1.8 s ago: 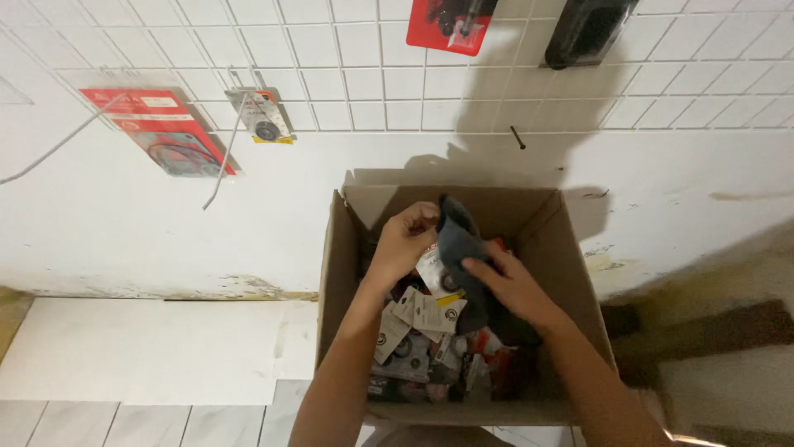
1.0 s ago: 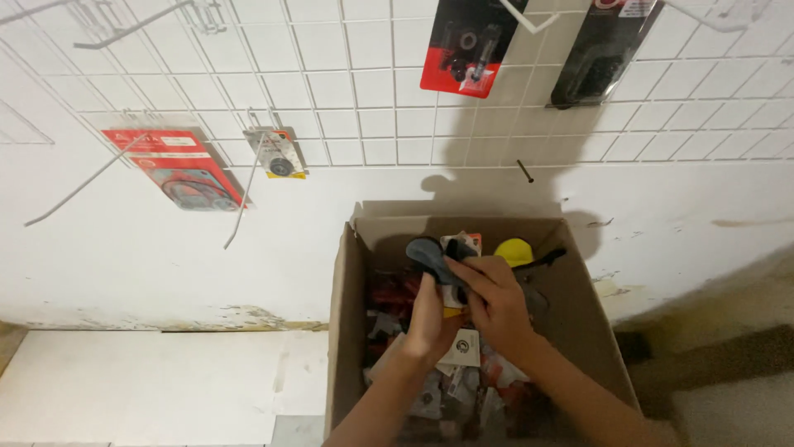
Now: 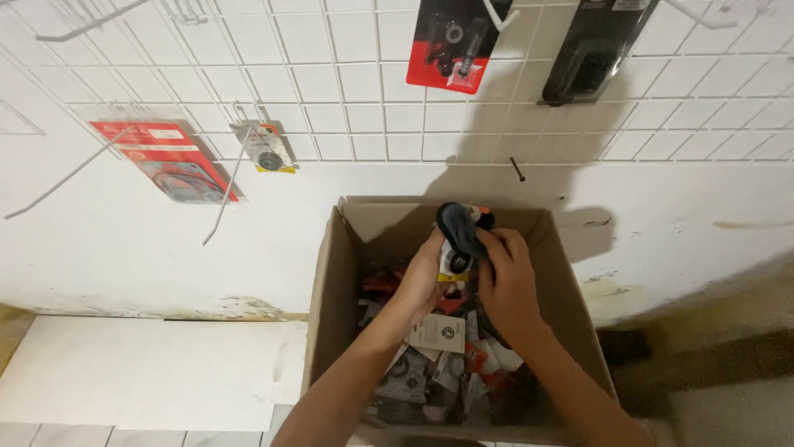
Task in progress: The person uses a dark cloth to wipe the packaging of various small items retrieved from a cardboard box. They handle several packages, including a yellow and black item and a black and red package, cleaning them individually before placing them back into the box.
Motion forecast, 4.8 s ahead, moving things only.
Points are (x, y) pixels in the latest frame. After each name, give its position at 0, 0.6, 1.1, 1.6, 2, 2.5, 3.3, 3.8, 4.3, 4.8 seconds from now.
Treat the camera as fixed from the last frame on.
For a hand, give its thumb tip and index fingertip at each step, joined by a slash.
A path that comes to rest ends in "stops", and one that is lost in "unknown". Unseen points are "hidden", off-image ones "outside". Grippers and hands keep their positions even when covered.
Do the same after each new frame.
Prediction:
dark grey and yellow cloth: (462, 232) (459, 287) (429, 275) (434, 269) (434, 285) (422, 282) (438, 279) (443, 280) (441, 271) (440, 308)
small white and yellow blister pack with black ring: (454, 255) (429, 277) (435, 273) (424, 285) (431, 276) (436, 273) (425, 282) (424, 275) (422, 268) (417, 262)
left hand: (454, 213)/(451, 213) (426, 243)/(428, 252) (430, 284)/(434, 266) (416, 266)/(443, 267) (420, 257)/(439, 261) (417, 269)/(431, 270) (427, 252)/(428, 254) (407, 251)/(441, 258) (416, 229)/(421, 234) (391, 247)/(422, 231)
right hand: (489, 255)/(477, 227) (477, 293)/(470, 262) (450, 284)/(430, 276) (436, 277)/(437, 267) (448, 287)/(428, 265) (440, 287)/(417, 260) (451, 267)/(430, 243) (461, 274)/(436, 252) (458, 268)/(433, 237) (444, 318)/(436, 286)

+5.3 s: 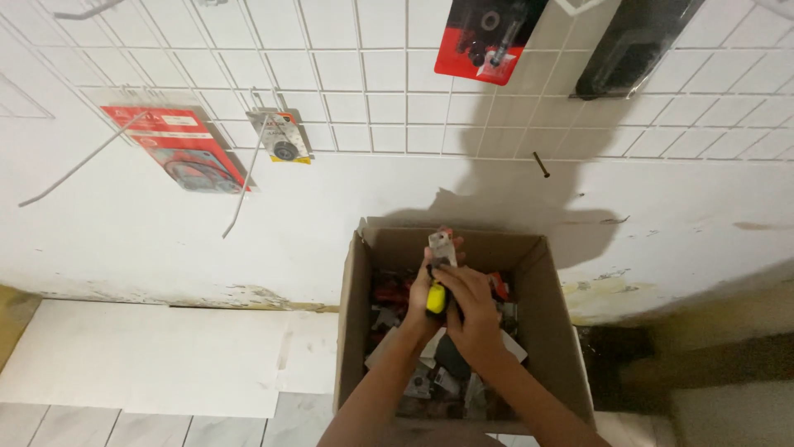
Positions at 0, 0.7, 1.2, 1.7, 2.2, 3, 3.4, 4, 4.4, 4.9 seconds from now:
dark grey and yellow cloth: (439, 308) (462, 284) (442, 272) (469, 266) (459, 260) (447, 282) (461, 288) (459, 299) (458, 294) (440, 318)
small white and yellow blister pack with black ring: (442, 256) (444, 277) (441, 271) (446, 274) (445, 278) (446, 262) (442, 282) (435, 272) (435, 266) (431, 264)
left hand: (427, 253)/(457, 242) (432, 254)/(459, 256) (425, 258)/(442, 256) (434, 240)/(433, 243) (447, 247)/(447, 241) (427, 249)/(440, 249) (425, 255)/(453, 261) (410, 252)/(440, 255) (411, 246)/(442, 250) (402, 249)/(435, 243)
right hand: (446, 303)/(434, 272) (472, 268)/(453, 242) (456, 267)/(434, 245) (481, 261)/(469, 237) (470, 258)/(453, 234) (461, 278)/(438, 259) (472, 287)/(455, 256) (471, 308)/(451, 276) (469, 304)/(454, 265) (452, 330)/(440, 296)

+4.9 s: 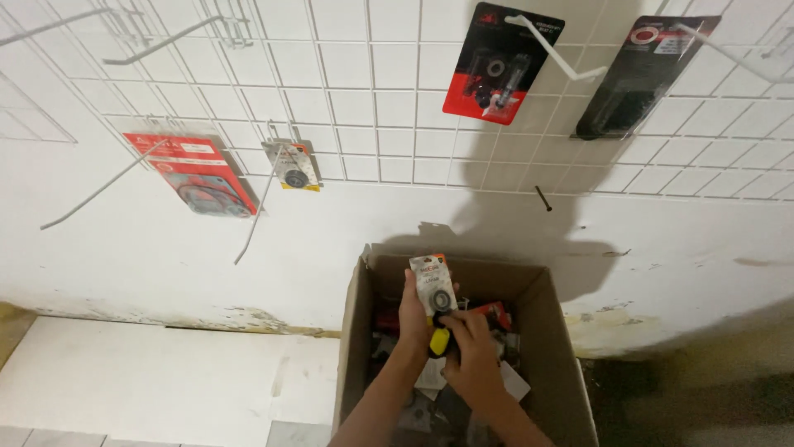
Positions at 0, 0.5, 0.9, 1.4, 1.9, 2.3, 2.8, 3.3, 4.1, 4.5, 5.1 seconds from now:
dark grey and yellow cloth: (442, 344) (452, 327) (444, 314) (459, 317) (457, 306) (454, 296) (445, 335) (457, 346) (463, 311) (459, 306) (469, 308)
small white and yellow blister pack with black ring: (434, 288) (436, 299) (450, 290) (447, 304) (447, 311) (446, 301) (434, 283) (433, 293) (449, 308) stops
left hand: (405, 273)/(438, 267) (420, 287)/(452, 280) (439, 277)/(455, 282) (438, 277)/(451, 282) (448, 275)/(455, 272) (435, 269)/(436, 266) (403, 262)/(434, 262) (406, 270)/(430, 270) (437, 282)/(457, 282) (442, 280)/(449, 273) (431, 272)/(448, 268)
right hand: (454, 356)/(443, 321) (460, 322)/(450, 294) (463, 316)/(445, 291) (468, 302)/(458, 276) (471, 299)/(454, 267) (470, 293)/(448, 268) (461, 337)/(443, 315) (473, 325)/(463, 300) (472, 300)/(457, 276) (472, 301)/(456, 275) (481, 306)/(465, 277)

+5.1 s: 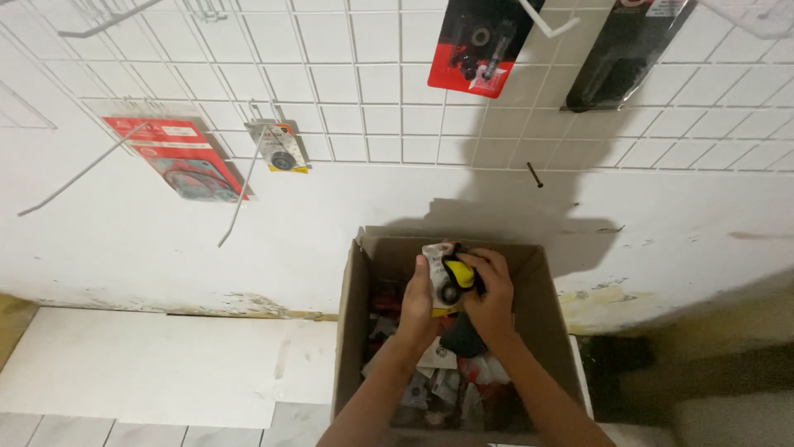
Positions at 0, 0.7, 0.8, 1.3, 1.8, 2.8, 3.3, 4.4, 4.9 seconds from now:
dark grey and yellow cloth: (463, 286) (472, 300) (459, 296) (452, 281) (439, 276) (433, 316) (455, 291) (435, 278) (454, 286)
small white and yellow blister pack with black ring: (442, 281) (425, 266) (428, 261) (439, 281) (438, 283) (430, 263) (440, 278) (444, 264) (438, 279)
left hand: (423, 250)/(441, 246) (391, 246)/(425, 242) (408, 242)/(421, 241) (431, 252)/(455, 256) (429, 256)/(444, 256) (402, 252)/(433, 238) (430, 255)/(448, 255) (424, 265)/(433, 273) (425, 240)/(429, 255)
right hand: (475, 284)/(459, 255) (474, 287)/(465, 267) (457, 284)/(448, 261) (463, 274)/(442, 250) (461, 271)/(435, 254) (446, 321)/(431, 298) (465, 281)/(442, 256) (448, 283)/(433, 267) (467, 273)/(455, 254)

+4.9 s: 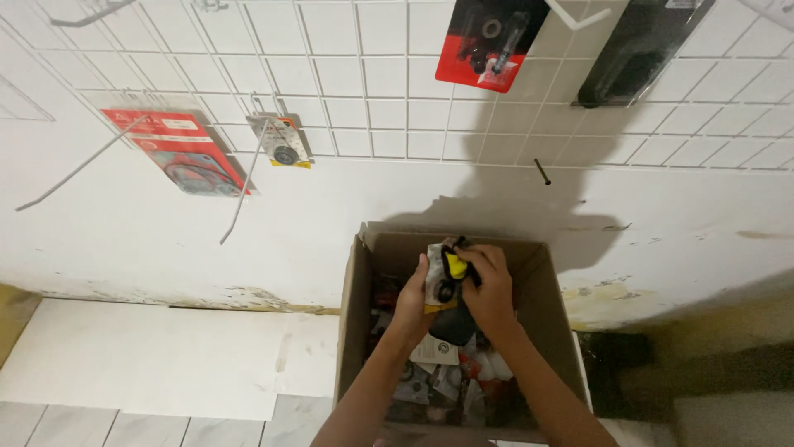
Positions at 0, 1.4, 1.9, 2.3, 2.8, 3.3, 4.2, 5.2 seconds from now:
dark grey and yellow cloth: (457, 286) (447, 330) (443, 321) (444, 308) (472, 310) (453, 316) (439, 299) (446, 301)
small white and yellow blister pack with black ring: (440, 278) (432, 271) (419, 284) (433, 293) (441, 299) (415, 292) (438, 277) (436, 297)
left hand: (428, 239)/(431, 254) (411, 254)/(417, 249) (397, 266)/(421, 249) (420, 268)/(455, 260) (477, 327)/(455, 279) (436, 300)/(425, 272) (416, 266)/(448, 273) (424, 269)/(431, 268)
right hand: (470, 272)/(458, 254) (451, 289)/(453, 270) (447, 314)/(446, 287) (451, 288)/(443, 253) (487, 259)/(491, 253) (439, 333)/(465, 262) (435, 313)/(438, 283) (438, 285)/(442, 268)

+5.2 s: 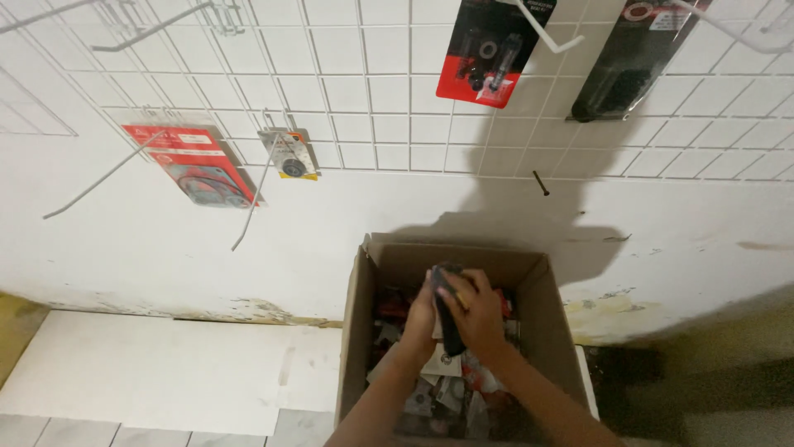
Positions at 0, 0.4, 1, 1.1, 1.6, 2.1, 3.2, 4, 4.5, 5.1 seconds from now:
dark grey and yellow cloth: (448, 308) (443, 310) (456, 323) (457, 303) (453, 313) (430, 319) (437, 311) (456, 289) (436, 323) (428, 332)
small white and yellow blister pack with black ring: (438, 304) (439, 297) (439, 317) (439, 320) (441, 309) (434, 299) (438, 308) (432, 310) (435, 291) (436, 295)
left hand: (427, 277)/(433, 276) (426, 272)/(444, 278) (421, 286)/(455, 296) (422, 288)/(460, 299) (426, 301)/(457, 298) (413, 297)/(439, 294) (424, 296)/(439, 292) (424, 292)/(429, 293) (424, 287)/(431, 285) (423, 294)/(433, 287)
right hand: (440, 291)/(443, 275) (437, 297)/(440, 281) (463, 345)/(441, 330) (469, 323)/(458, 300) (444, 341)/(453, 306) (434, 345)/(429, 320) (440, 330)/(436, 307) (449, 303)/(456, 280) (442, 347)/(435, 325) (426, 364)/(424, 338)

